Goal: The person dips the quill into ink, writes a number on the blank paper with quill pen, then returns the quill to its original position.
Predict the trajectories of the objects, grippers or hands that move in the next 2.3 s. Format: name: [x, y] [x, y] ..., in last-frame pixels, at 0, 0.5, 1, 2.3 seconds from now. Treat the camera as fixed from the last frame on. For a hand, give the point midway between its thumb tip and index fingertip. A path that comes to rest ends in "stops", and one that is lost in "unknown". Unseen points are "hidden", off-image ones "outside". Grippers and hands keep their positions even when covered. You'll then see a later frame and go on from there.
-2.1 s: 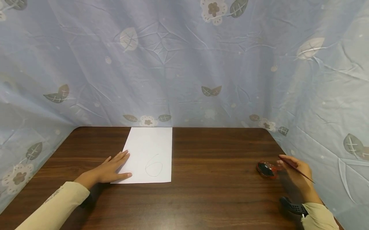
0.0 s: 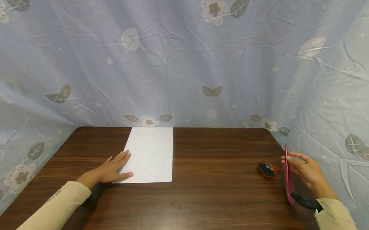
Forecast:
dark pink feather quill pen: [288, 174] [292, 182] [294, 190] [295, 195]
right hand: [285, 156] [285, 162] [282, 171] [281, 176]

